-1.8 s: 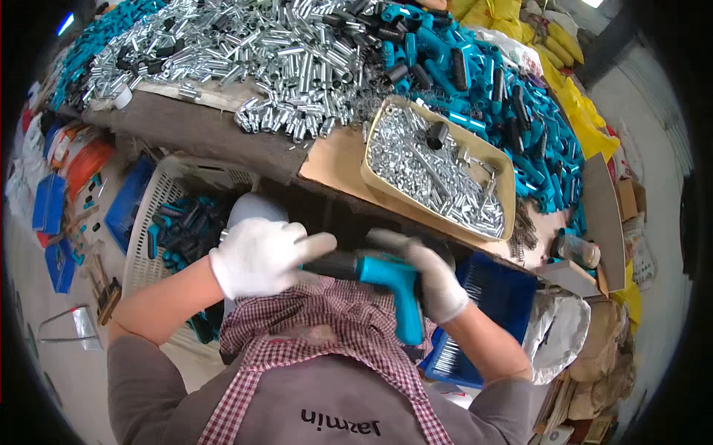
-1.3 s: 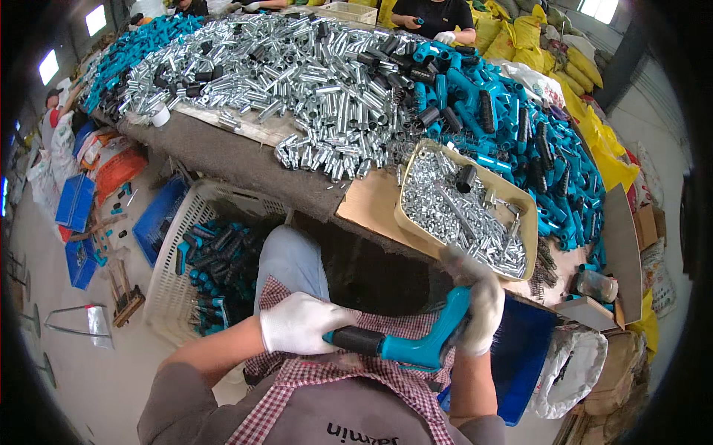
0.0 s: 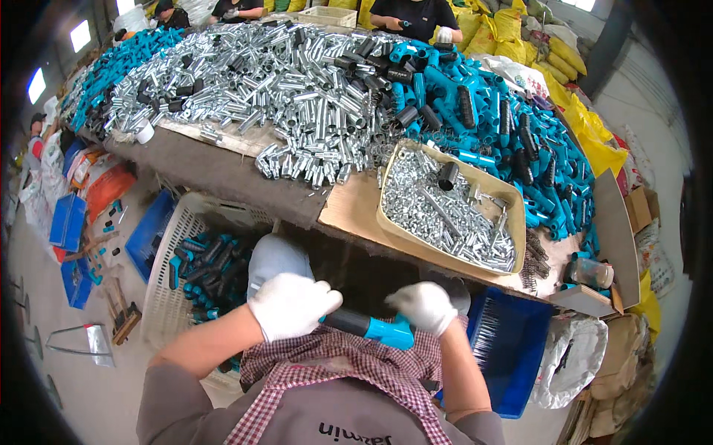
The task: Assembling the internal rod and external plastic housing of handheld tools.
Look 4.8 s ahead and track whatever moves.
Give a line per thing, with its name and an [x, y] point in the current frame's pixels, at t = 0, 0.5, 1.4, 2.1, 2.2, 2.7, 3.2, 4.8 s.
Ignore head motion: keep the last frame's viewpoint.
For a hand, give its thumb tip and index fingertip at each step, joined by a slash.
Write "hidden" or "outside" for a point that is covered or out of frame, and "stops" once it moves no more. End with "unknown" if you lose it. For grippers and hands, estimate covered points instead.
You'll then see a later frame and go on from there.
teal and black pistol-grip tool: [379, 329] [399, 294] [399, 318] [402, 319] [401, 320] [406, 323] [405, 324] [342, 306]
short silver nozzle tip: hidden hidden [332, 270] [322, 280] [321, 284] [327, 288] [321, 293] hidden
left hand: [318, 318]/[327, 305] [326, 161]/[327, 147] [329, 262]/[329, 261] [329, 294]/[330, 265] [332, 298]/[336, 283] [332, 312]/[343, 291] [324, 311]/[331, 290] [338, 324]/[341, 290]
right hand: [391, 303]/[394, 302] [395, 291]/[381, 266] [358, 312]/[366, 278] [362, 318]/[364, 300] [361, 319]/[363, 301] [362, 322]/[365, 302] [360, 324]/[365, 302] [354, 289]/[354, 282]

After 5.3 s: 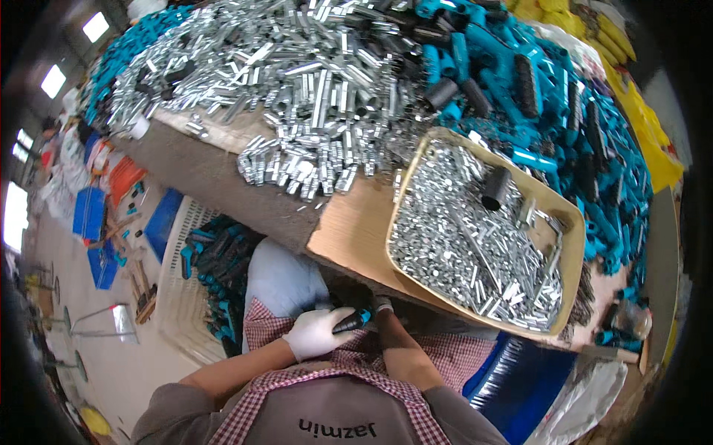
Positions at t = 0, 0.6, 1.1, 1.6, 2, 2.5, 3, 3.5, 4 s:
teal and black pistol-grip tool: [356, 319] hidden hidden hidden [304, 276] [227, 218] hidden hidden hidden
left hand: [353, 335]/[350, 310] [372, 323]/[372, 310] [374, 312]/[372, 304] [374, 313]/[373, 305] [288, 300]/[287, 263] [227, 228]/[222, 212] [246, 248]/[247, 240] [322, 114]/[312, 97] [318, 114]/[324, 102]
right hand: [356, 296]/[356, 282] [381, 283]/[387, 274] [381, 276]/[381, 271] [384, 274]/[387, 266] [409, 301]/[410, 288] [405, 302]/[402, 295] [393, 303]/[389, 296] [336, 317]/[321, 303] [369, 290]/[345, 270]

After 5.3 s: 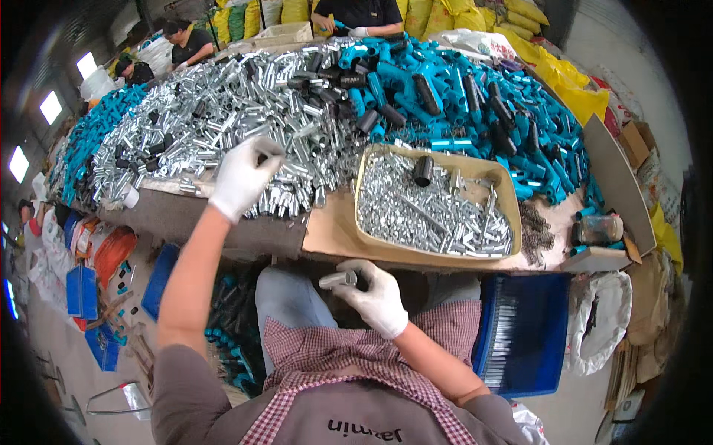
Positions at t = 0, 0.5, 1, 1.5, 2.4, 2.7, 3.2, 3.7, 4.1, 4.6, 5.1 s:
wide silver metal tube: [338, 280] [351, 291] [329, 295] [313, 297] [276, 267] [331, 292] [364, 340] [351, 332] [357, 328] [356, 318] [315, 308]
narrow slotted silver tube: [265, 159] [323, 289] [343, 319] [343, 317] [329, 278] [365, 304] [390, 337] [377, 329] [382, 320] [380, 295] [338, 285]
coiled wire spring: hidden hidden hidden hidden hidden [384, 309] [397, 338] [384, 328] [390, 317] [387, 288] [348, 274]
thin metal rod with thick end: hidden hidden hidden hidden hidden hidden hidden hidden [492, 349] [418, 316] [363, 326]
left hand: [279, 161]/[278, 152] [331, 296]/[330, 276] [341, 318]/[331, 264] [331, 313]/[311, 262] [273, 267]/[259, 239] [336, 296]/[325, 262] [375, 350]/[382, 333] [359, 339]/[364, 323] [362, 333]/[368, 315] [363, 332]/[361, 298] [323, 315]/[321, 288]
right hand: [339, 288]/[342, 270] [347, 300]/[356, 286] [402, 195]/[402, 187] [420, 170]/[414, 164] [407, 247]/[405, 231] [385, 314]/[380, 296] [386, 347]/[383, 323] [496, 350]/[497, 346] [491, 357]/[490, 353] [442, 315]/[442, 304] [365, 333]/[360, 322]

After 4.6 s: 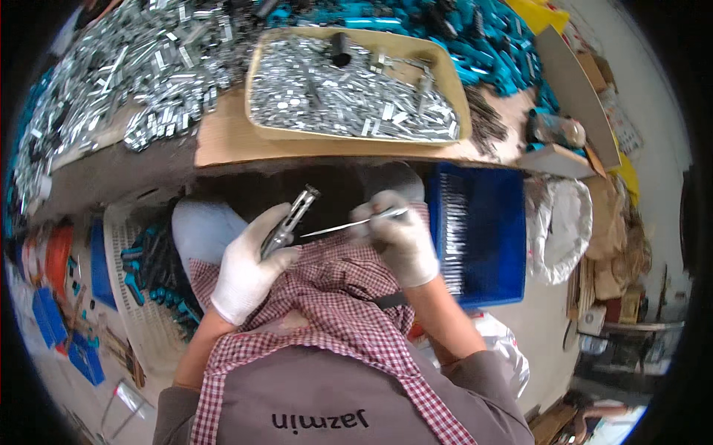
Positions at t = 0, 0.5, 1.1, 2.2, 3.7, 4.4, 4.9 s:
wide silver metal tube: [278, 237] [225, 235] [231, 261] [272, 259] [249, 257] hidden hidden
narrow slotted silver tube: [302, 204] [247, 199] [267, 236] [307, 240] [280, 243] hidden hidden
coiled wire spring: [310, 194] [256, 183] [283, 227] [316, 235] hidden hidden hidden
thin metal rod with thick end: [354, 224] [286, 246] [344, 207] hidden hidden hidden hidden
teal slotted tubular housing: hidden hidden hidden hidden [344, 214] [304, 280] [319, 254]
left hand: [290, 253]/[281, 211] [234, 242]/[228, 208] [251, 269]/[243, 237] [290, 266]/[285, 239] [271, 266]/[262, 229] [308, 307]/[302, 262] [316, 284]/[309, 239]
right hand: [384, 219]/[383, 206] [290, 256]/[283, 241] [368, 209]/[365, 197] [327, 211]/[288, 212] [388, 203]/[369, 194] [314, 282]/[302, 256] [373, 74]/[373, 69]

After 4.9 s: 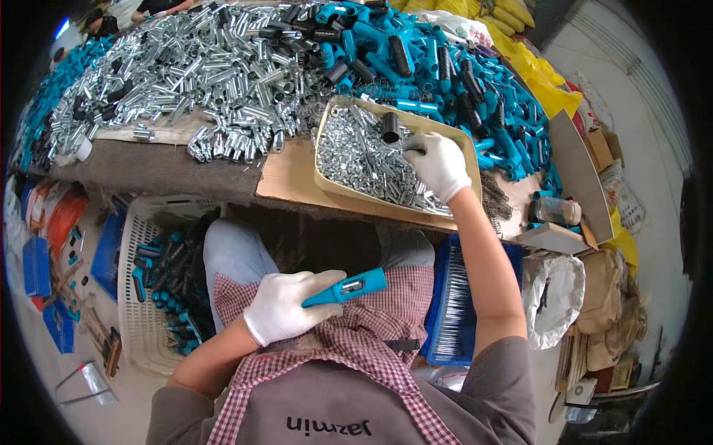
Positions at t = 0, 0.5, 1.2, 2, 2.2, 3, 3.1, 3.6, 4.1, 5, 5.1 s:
teal slotted tubular housing: [346, 289] [323, 277] [313, 283] [321, 296] [323, 296] [332, 301] [333, 299] [327, 288] [317, 263] [309, 256] [315, 257]
left hand: [339, 314]/[340, 276] [313, 301]/[311, 266] [308, 302]/[306, 275] [323, 314]/[319, 288] [321, 314]/[320, 288] [324, 322]/[327, 293] [324, 321]/[326, 291] [313, 310]/[320, 275] [303, 289]/[302, 255] [296, 280]/[297, 240] [295, 279]/[299, 230]
right hand: [407, 154]/[407, 149] [392, 185]/[386, 182] [330, 287]/[329, 281] [342, 295]/[337, 286] [337, 298]/[335, 292] [327, 316]/[331, 306] [331, 313]/[335, 303] [330, 304]/[334, 289] [345, 162]/[352, 154] [345, 182]/[345, 175] [321, 237]/[319, 228]

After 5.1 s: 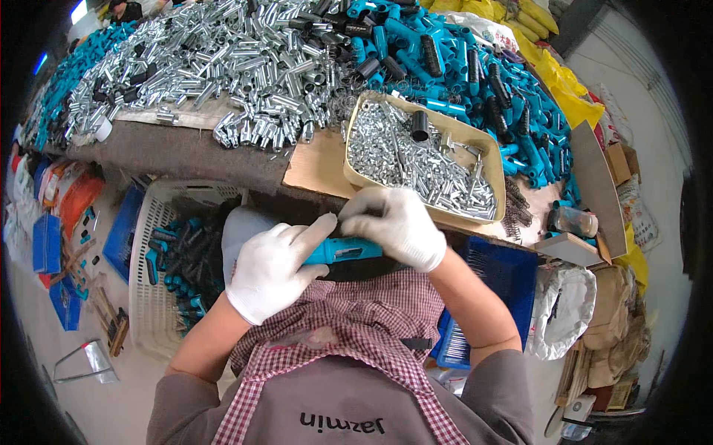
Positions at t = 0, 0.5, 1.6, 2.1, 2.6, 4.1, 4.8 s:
teal slotted tubular housing: [341, 250] [339, 265] [350, 257] [337, 244] [339, 220] [354, 236] [355, 274]
black cylindrical sleeve: [419, 126] [419, 126] [419, 126] [419, 126] [419, 126] [410, 147] [386, 263]
left hand: [318, 271]/[327, 222] [322, 279]/[338, 229] [330, 280]/[332, 236] [321, 270]/[322, 238] [323, 249]/[328, 219] [343, 250]/[341, 228] [387, 293]/[367, 241]
right hand: [349, 230]/[347, 221] [344, 254]/[343, 250] [387, 158]/[390, 151] [398, 151]/[398, 145] [341, 237]/[353, 232] [412, 169]/[411, 144] [396, 270]/[402, 241]

